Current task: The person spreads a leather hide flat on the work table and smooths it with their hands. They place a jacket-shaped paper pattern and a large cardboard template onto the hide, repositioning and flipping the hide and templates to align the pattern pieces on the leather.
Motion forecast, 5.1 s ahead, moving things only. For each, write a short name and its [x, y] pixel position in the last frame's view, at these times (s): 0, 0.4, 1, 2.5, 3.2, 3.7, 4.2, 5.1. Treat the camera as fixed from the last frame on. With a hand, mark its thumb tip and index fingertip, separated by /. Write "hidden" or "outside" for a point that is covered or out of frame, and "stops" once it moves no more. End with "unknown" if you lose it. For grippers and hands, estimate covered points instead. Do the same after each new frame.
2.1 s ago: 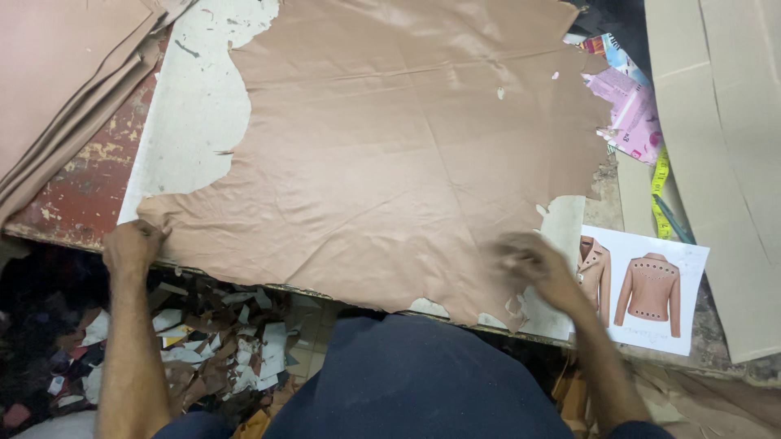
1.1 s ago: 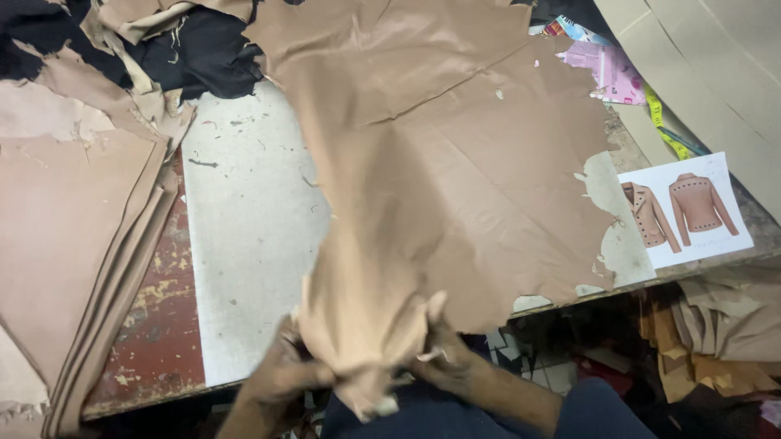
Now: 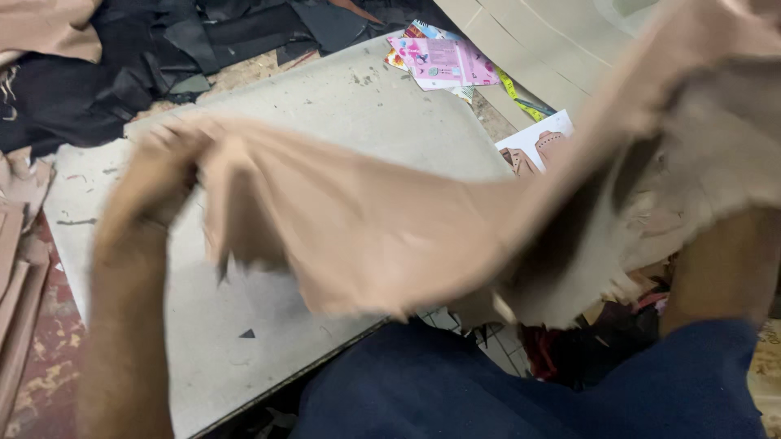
tan leather hide: [451, 238] [356, 40] [273, 165] [270, 195] [240, 213] [268, 189] [297, 170] [342, 134]
cardboard template with purple printed side: [561, 30] [561, 30] [561, 30] [561, 30] [561, 30] [561, 30] [561, 30] [598, 22]
plain beige cardboard pattern: [519, 51] [519, 51] [519, 51] [519, 51] [519, 51] [519, 51] [519, 51] [575, 35]
left hand: [193, 124]/[196, 119] [256, 45]/[241, 22] [105, 297]/[89, 295] [268, 309]/[267, 289] [123, 202]/[79, 187] [112, 202]/[72, 186] unknown
right hand: [726, 29]/[723, 11] [624, 12]/outside [500, 173]/[485, 153] [139, 408]/[107, 349] [198, 191]/[169, 166] [169, 382]/[131, 350] [407, 205]/[420, 170] [625, 74]/[619, 57]

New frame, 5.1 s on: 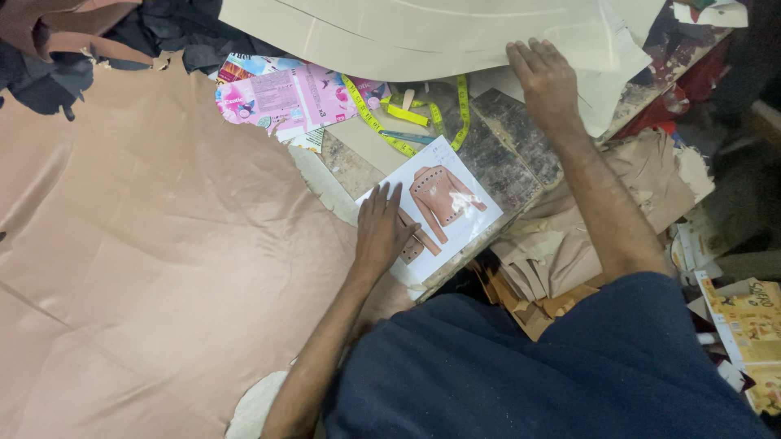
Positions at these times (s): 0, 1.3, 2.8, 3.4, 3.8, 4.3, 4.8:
cardboard template with purple printed side: [451, 18] [420, 11] [408, 13] [400, 2] [400, 18] outside [175, 178]
plain beige cardboard pattern: [409, 55] [355, 46] stops
left hand: [417, 229]/[399, 187] [399, 275]/[405, 257] [372, 295]/[374, 283] [380, 291]/[383, 277] [369, 304]/[371, 292] [379, 300]/[381, 286] [56, 427]/[88, 315]
right hand: [520, 69]/[506, 48] [422, 101]/[415, 92] [506, 57]/[525, 74] [494, 38]/[492, 37] [511, 38]/[545, 40] [494, 9]/[493, 6] [369, 178]/[336, 184]

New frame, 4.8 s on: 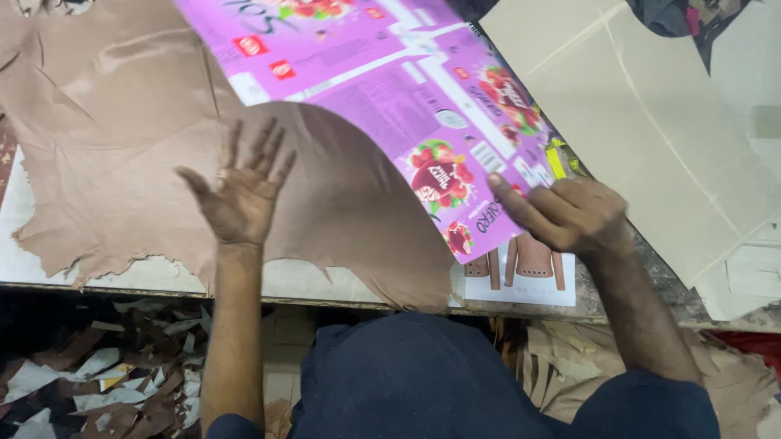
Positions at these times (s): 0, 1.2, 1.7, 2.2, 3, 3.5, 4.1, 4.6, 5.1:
cardboard template with purple printed side: [390, 79] [249, 150] [258, 170] [244, 172] [262, 176] [267, 167] stops
left hand: [190, 173]/[247, 123] [196, 212]/[177, 194] [112, 235]/[86, 217] [112, 250]/[87, 237] [130, 245]/[104, 233] [131, 244]/[100, 231] [124, 247]/[90, 233] [127, 248]/[92, 234] [131, 248]/[94, 236]
right hand: [513, 190]/[491, 173] [423, 177]/[423, 176] [435, 203]/[453, 214] [419, 203]/[438, 215] [436, 203]/[456, 220] [443, 201]/[464, 213] [445, 198]/[464, 211] [441, 199]/[461, 214] [439, 196]/[458, 212]

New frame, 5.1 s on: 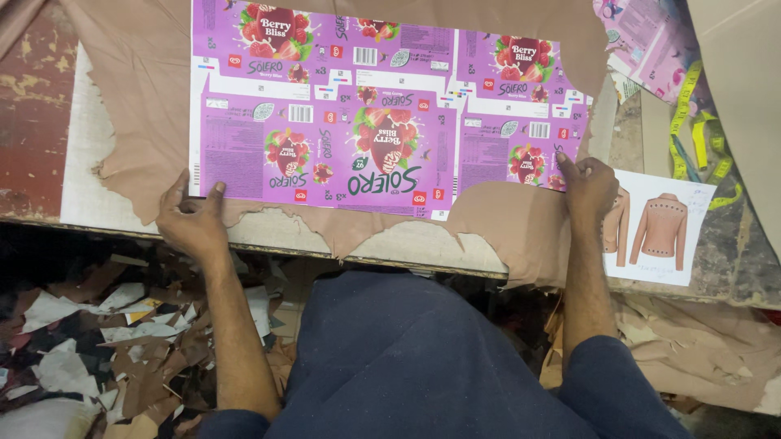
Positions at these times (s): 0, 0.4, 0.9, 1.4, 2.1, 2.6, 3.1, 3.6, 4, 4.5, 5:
left hand: [226, 189]/[185, 173] [224, 187]/[185, 172] [220, 185]/[195, 174] [217, 186]/[190, 176] [217, 184]/[190, 175] [215, 183]/[193, 177] [218, 183]/[195, 176] [218, 183]/[192, 176] [218, 183]/[192, 176] [218, 184]/[200, 178] [218, 181]/[201, 178]

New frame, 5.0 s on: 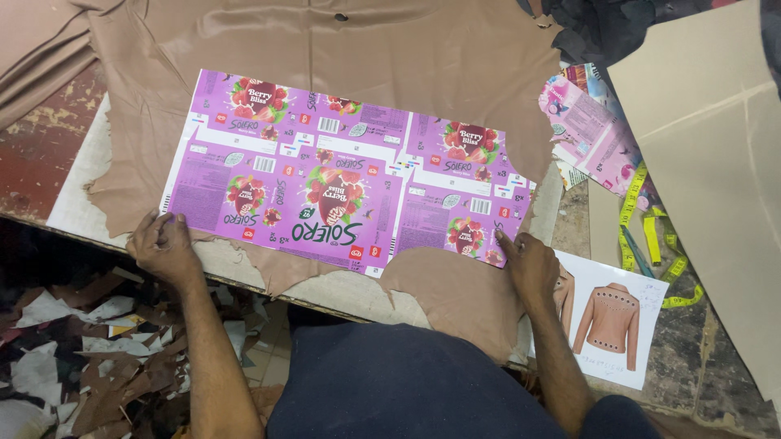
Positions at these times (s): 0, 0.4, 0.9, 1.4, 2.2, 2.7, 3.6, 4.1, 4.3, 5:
tan leather hide: [336, 83] [336, 83] [336, 83] [336, 83] [336, 83] [336, 83] [336, 83] [308, 71] [312, 64] [307, 56]
cardboard template with purple printed side: [339, 173] [341, 173] [342, 173] [344, 172] [304, 148] [286, 151] [342, 164] [392, 203] [388, 199] [348, 163]
left hand: [184, 216]/[169, 212] [183, 216]/[171, 213] [183, 216]/[172, 212] [183, 220]/[174, 213] [182, 229]/[171, 213] [246, 200]/[212, 195] [105, 86]/[83, 84] [90, 5]/[113, 7] [104, 11]/[109, 5] [101, 73]/[44, 37]
right hand: [497, 235]/[515, 254] [498, 234]/[516, 252] [499, 234]/[516, 249] [521, 222]/[512, 237] [440, 255]/[444, 276] [397, 268]/[409, 287] [467, 277]/[466, 281] [498, 324]/[497, 326] [488, 320]/[486, 323] [447, 291]/[443, 297]

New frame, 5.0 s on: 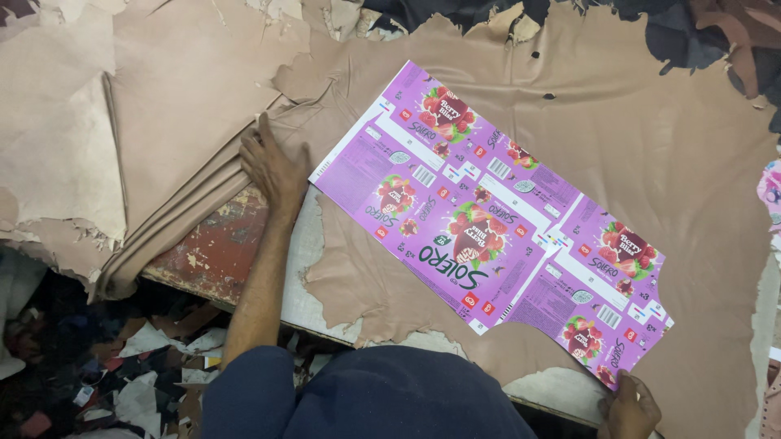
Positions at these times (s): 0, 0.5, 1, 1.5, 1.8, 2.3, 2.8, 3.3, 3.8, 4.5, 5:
cardboard template with purple printed side: [488, 219] [479, 204] [476, 198] [466, 198] [462, 192] [454, 197] [454, 200] [461, 195] [462, 196] [467, 198] [468, 202]
left hand: [293, 145]/[254, 115] [257, 145]/[240, 130] [315, 152]/[310, 136] [305, 152]/[299, 140] [302, 147]/[297, 138] [320, 157]/[305, 140] [343, 181]/[308, 147] [348, 187]/[320, 154] [340, 176]/[304, 144] [342, 176]/[295, 138] [340, 173]/[295, 139]
right hand: [623, 370]/[616, 375] [602, 364]/[596, 371] [592, 355]/[587, 367] [581, 355]/[582, 370] [575, 353]/[574, 367] [566, 348]/[566, 362] [571, 348]/[567, 357] [575, 341]/[579, 350] [582, 341]/[591, 344] [588, 350]/[595, 329] [587, 339]/[576, 325]

